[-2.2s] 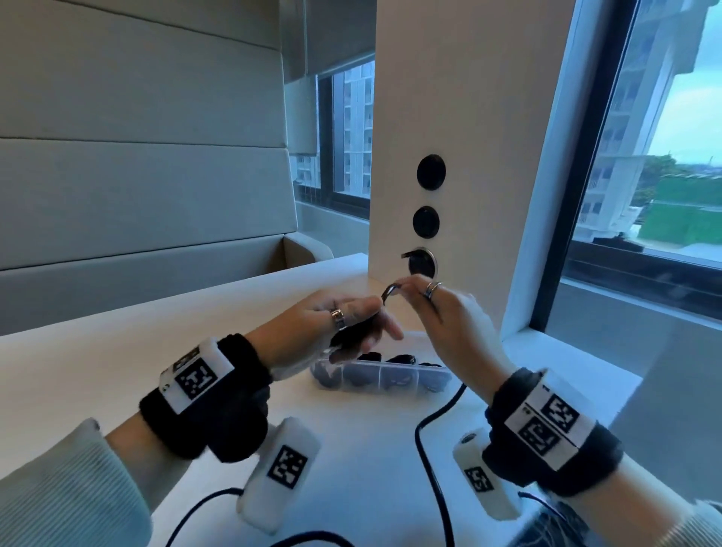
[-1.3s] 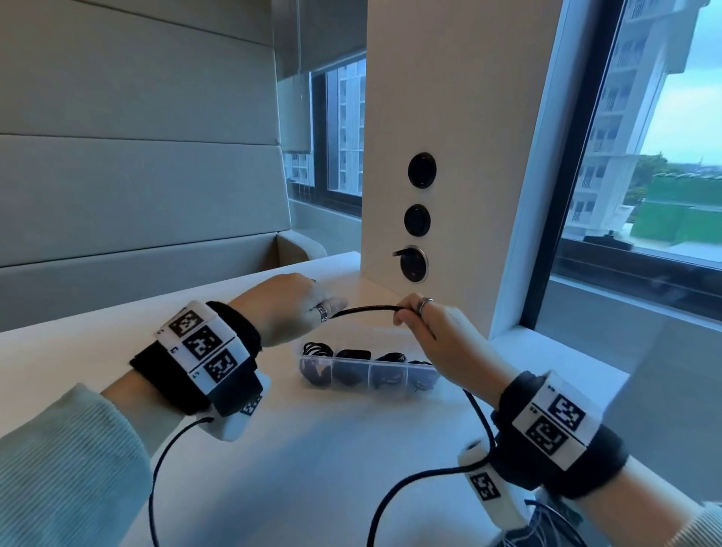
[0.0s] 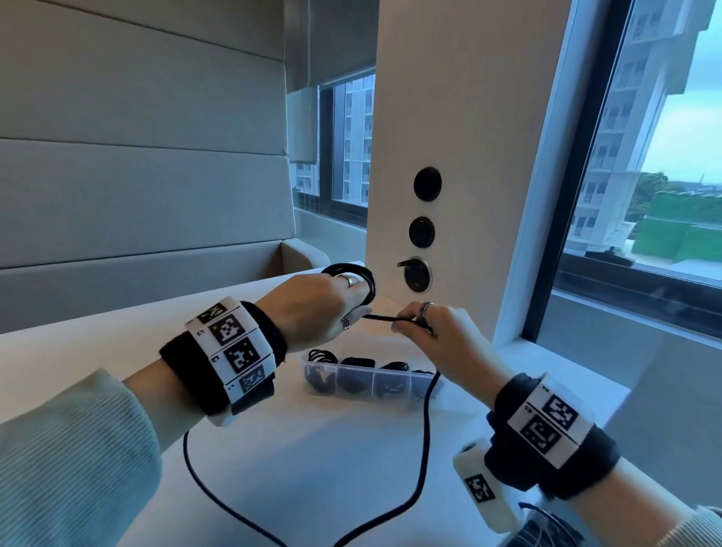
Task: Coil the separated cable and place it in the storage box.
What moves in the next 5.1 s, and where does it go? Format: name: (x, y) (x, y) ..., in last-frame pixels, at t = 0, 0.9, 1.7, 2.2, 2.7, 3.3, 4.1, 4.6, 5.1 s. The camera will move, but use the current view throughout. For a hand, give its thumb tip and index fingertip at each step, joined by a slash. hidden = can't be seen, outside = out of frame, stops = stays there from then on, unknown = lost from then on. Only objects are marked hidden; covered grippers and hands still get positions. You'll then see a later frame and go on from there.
black cable: (361, 288) (315, 283) (342, 302) (325, 293) (354, 343) (327, 244) (340, 312) (346, 282) (342, 336)
left hand: (369, 305)/(348, 304) (325, 305)/(297, 302) (351, 299)/(335, 326) (327, 305)/(305, 315) (362, 356)/(350, 370) (294, 213)/(317, 227) (349, 304)/(338, 330) (360, 264)/(382, 274) (365, 315)/(350, 347)
right hand: (394, 322)/(394, 326) (422, 326)/(410, 338) (370, 346)/(364, 282) (375, 332)/(391, 347) (420, 263)/(385, 249) (405, 267)/(397, 293) (364, 318)/(361, 325) (342, 325)/(343, 348) (369, 319)/(372, 325)

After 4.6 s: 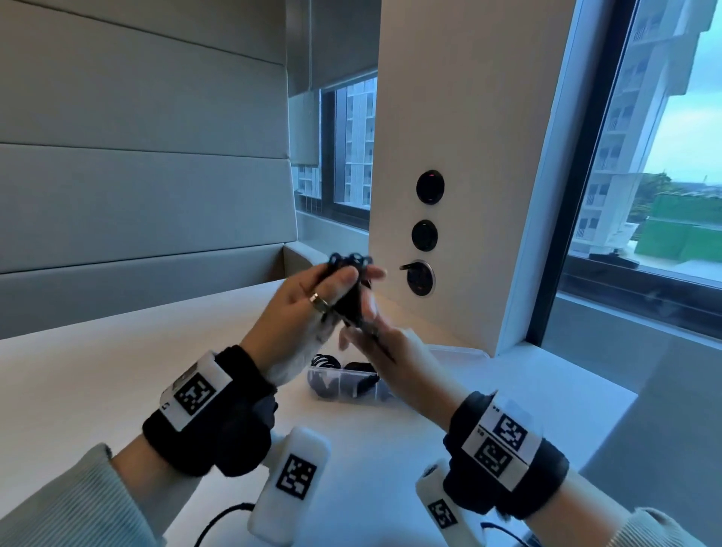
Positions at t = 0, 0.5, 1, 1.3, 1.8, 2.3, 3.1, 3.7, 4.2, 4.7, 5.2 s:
black cable: (350, 288) (346, 342) (343, 339) (331, 340) (338, 348) (340, 347) (334, 335) (327, 334) (351, 326) (363, 323) (361, 325)
left hand: (364, 270)/(386, 279) (369, 321)/(355, 353) (344, 319)/(351, 334) (324, 319)/(328, 332) (332, 324)/(335, 331) (330, 327)/(343, 323) (335, 322)/(335, 326) (315, 310)/(319, 314) (351, 311)/(359, 302) (388, 293)/(387, 315) (384, 313)/(365, 314)
right hand: (346, 331)/(347, 354) (373, 325)/(376, 331) (357, 308)/(342, 320) (353, 314)/(344, 323) (350, 332)/(336, 333) (353, 326)/(337, 342) (342, 340)/(346, 323) (331, 346)/(337, 340) (377, 337)/(364, 334) (382, 336)/(382, 340) (377, 341)/(381, 347)

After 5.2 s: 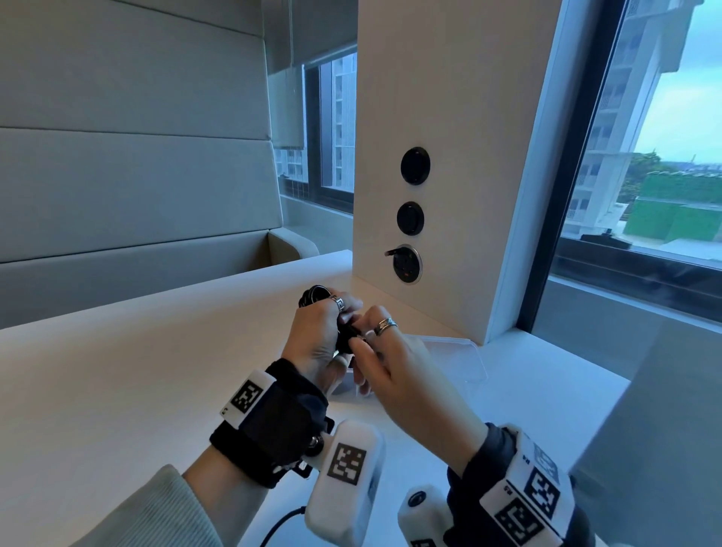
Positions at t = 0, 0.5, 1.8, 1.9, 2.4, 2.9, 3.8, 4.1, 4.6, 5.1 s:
black cable: (334, 320) (418, 338) (466, 362) (468, 362) (474, 364) (469, 368) (466, 374) (460, 371) (450, 361) (450, 361)
clear plastic storage box: (367, 383) (367, 383) (367, 383) (367, 383) (367, 383) (367, 383) (367, 383) (375, 380) (374, 363) (371, 356)
left hand: (361, 305)/(338, 307) (444, 349)/(456, 331) (424, 381)/(429, 355) (426, 382)/(441, 362) (426, 385)/(468, 389) (413, 378)/(458, 374) (424, 373)/(429, 364) (338, 367)/(341, 365) (299, 354)/(297, 329) (304, 347)/(294, 332)
right hand: (352, 338)/(354, 345) (429, 314)/(414, 303) (450, 339)/(446, 343) (452, 339)/(448, 343) (458, 348)/(456, 347) (471, 364)/(472, 351) (464, 371)/(459, 370) (460, 368)/(460, 372) (453, 364)/(472, 337) (446, 350)/(458, 327)

